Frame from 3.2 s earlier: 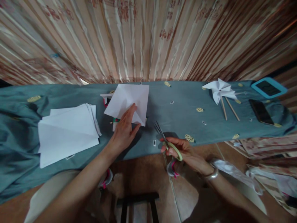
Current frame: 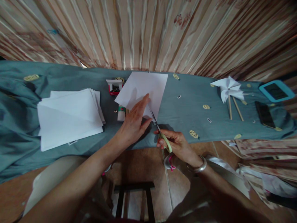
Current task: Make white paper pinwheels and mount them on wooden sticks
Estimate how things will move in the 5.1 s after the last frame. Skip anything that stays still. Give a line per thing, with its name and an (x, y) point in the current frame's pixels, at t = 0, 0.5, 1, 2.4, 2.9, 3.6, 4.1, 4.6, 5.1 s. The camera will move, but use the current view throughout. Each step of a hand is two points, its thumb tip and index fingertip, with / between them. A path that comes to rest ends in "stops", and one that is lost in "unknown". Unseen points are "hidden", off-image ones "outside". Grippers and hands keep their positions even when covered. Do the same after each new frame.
creased white paper square: (143, 94) (144, 94) (146, 96) (148, 96) (143, 94) (144, 95) (146, 97) (144, 97) (145, 100)
left hand: (150, 119)/(152, 96) (150, 120)/(152, 96) (151, 121)/(154, 98) (155, 113)/(147, 99) (147, 114)/(145, 117) (150, 116)/(146, 117) (151, 119)/(148, 121) (151, 119)/(148, 120) (153, 122)/(149, 123)
right hand: (157, 141)/(152, 135) (157, 141)/(152, 135) (157, 141)/(153, 135) (151, 144)/(151, 140) (152, 141)/(149, 135) (152, 140)/(148, 133) (153, 138)/(149, 136) (152, 138)/(150, 133) (154, 138)/(152, 126)

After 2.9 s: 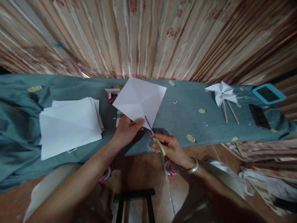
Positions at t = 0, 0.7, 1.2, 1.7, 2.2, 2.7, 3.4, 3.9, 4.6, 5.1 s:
creased white paper square: (140, 102) (140, 103) (143, 105) (141, 105) (142, 108) (143, 108) (144, 110) (144, 110) (144, 110) (137, 103)
green-handled scissors: (155, 137) (154, 136) (154, 135) (154, 135) (154, 134) (154, 135) (155, 135) (154, 135) (155, 135) (161, 143)
left hand: (145, 120)/(143, 123) (147, 123)/(144, 124) (148, 125)/(145, 127) (148, 125)/(145, 126) (150, 128)/(147, 129) (150, 128)/(146, 128) (151, 130)/(147, 127) (150, 130)/(146, 127) (150, 130)/(146, 127) (144, 124)/(140, 125)
right hand: (150, 147)/(147, 141) (149, 145)/(146, 139) (150, 144)/(147, 141) (149, 143)/(148, 139) (151, 144)/(150, 132) (150, 144)/(147, 133) (151, 143)/(148, 134) (151, 144)/(147, 135) (150, 145)/(147, 132) (167, 157)/(156, 145)

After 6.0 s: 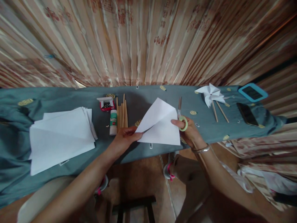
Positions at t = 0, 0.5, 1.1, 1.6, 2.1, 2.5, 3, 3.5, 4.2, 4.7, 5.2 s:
creased white paper square: (160, 124) (144, 123) (122, 106) (127, 108) (130, 110) (128, 106) (128, 104) (133, 106) stops
green-handled scissors: (180, 116) (166, 118) (153, 141) (151, 143) (149, 144) (150, 142) (150, 143) stops
left hand: (143, 134)/(143, 135) (141, 128)/(139, 120) (114, 111)/(116, 109) (119, 113)/(121, 111) (121, 114)/(124, 113) (118, 110)/(121, 110) (120, 108)/(122, 107) (123, 110)/(125, 109) stops
right hand: (171, 122)/(171, 120) (156, 124)/(161, 126) (156, 148)/(147, 145) (151, 152)/(143, 147) (150, 151)/(142, 146) (152, 149)/(142, 145) (153, 150)/(142, 146) (154, 154)/(144, 148) (152, 153)/(144, 147) (152, 155)/(144, 148) (152, 156)/(143, 146)

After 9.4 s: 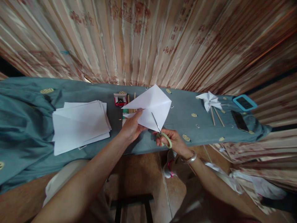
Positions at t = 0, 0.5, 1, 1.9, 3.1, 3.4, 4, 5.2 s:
creased white paper square: (151, 108) (151, 109) (151, 109) (151, 110) (159, 128) (163, 118) (151, 113) (137, 97)
green-handled scissors: (160, 132) (161, 132) (160, 132) (160, 132) (183, 119) (185, 116) (166, 118) (152, 137)
left hand: (143, 110)/(144, 109) (144, 110)/(144, 109) (144, 111)/(145, 109) (144, 112)/(145, 111) (155, 121)/(154, 123) (153, 114)/(155, 117) (149, 119)/(146, 113) (140, 103)/(134, 100)
right hand: (160, 139)/(154, 137) (159, 138)/(154, 137) (159, 138)/(155, 138) (159, 138)/(157, 140) (174, 129)/(176, 119) (175, 121)/(178, 117) (157, 120)/(161, 118) (154, 146)/(145, 143)

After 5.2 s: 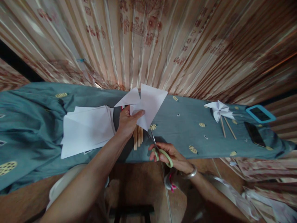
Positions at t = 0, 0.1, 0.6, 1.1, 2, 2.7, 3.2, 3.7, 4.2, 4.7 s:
creased white paper square: (144, 105) (143, 104) (146, 104) (146, 104) (145, 104) (145, 105) (146, 105) (150, 108) stops
green-handled scissors: (157, 147) (156, 147) (155, 142) (154, 140) (154, 140) (154, 139) (155, 138) (159, 141) stops
left hand: (147, 111)/(141, 108) (146, 112)/(141, 108) (148, 114)/(143, 110) (148, 114)/(143, 111) (148, 114)/(143, 110) (147, 116)/(143, 115) (147, 118)/(146, 116) (151, 121)/(150, 118) stops
right hand: (158, 157)/(149, 152) (157, 156)/(148, 151) (153, 149)/(147, 146) (153, 147)/(147, 145) (153, 147)/(146, 146) (153, 146)/(147, 144) (154, 145)/(148, 142) (158, 149)/(152, 144) (156, 148)/(152, 143) (155, 148)/(151, 144)

